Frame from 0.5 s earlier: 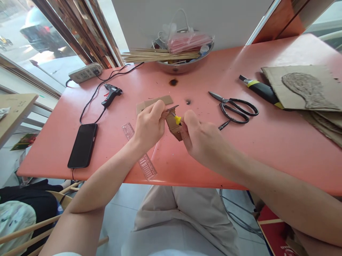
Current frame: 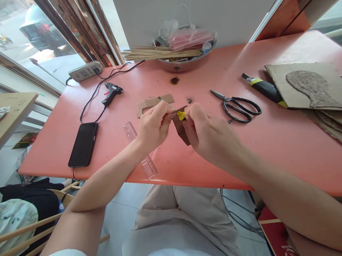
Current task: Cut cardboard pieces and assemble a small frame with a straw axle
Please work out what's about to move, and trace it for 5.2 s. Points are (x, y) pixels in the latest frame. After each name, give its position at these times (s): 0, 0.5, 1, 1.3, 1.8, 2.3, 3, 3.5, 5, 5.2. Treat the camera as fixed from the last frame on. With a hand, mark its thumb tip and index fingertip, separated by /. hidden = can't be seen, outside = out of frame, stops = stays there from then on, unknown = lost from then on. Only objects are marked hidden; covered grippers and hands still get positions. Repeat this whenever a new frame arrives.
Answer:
folded cardboard strip: (180, 127) (181, 126) (180, 130) (177, 134) (165, 117) (179, 115) (163, 106) (166, 112) (171, 122) (171, 123)
yellow and black screwdriver: (181, 115) (181, 115) (181, 119) (178, 124) (199, 101) (198, 96) (207, 94) (191, 115) (182, 118) (181, 118)
left hand: (170, 112)/(170, 120) (171, 112)/(169, 120) (168, 115)/(170, 123) (165, 116)/(168, 125) (164, 106)/(155, 112) (175, 123)/(174, 109) (158, 99)/(163, 100) (159, 103)/(164, 95) (169, 112)/(177, 117) (171, 113)/(177, 119)
right hand: (184, 122)/(183, 126) (185, 122)/(182, 126) (185, 124)/(185, 130) (181, 127)/(184, 130) (185, 114)/(187, 98) (186, 109)/(196, 111) (204, 95)/(199, 111) (191, 119)/(182, 118) (180, 122)/(179, 117) (179, 123)/(180, 119)

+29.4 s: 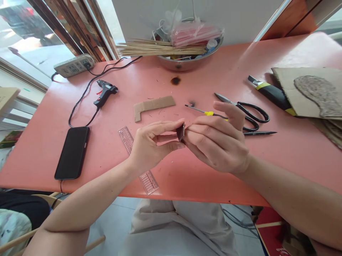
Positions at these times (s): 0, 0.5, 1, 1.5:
left hand: (192, 149)/(187, 121) (188, 142)/(187, 121) (186, 141)/(184, 118) (188, 145)/(185, 121)
right hand: (186, 131)/(185, 146) (183, 127)/(182, 138) (184, 125)/(184, 137) (185, 129)/(182, 142)

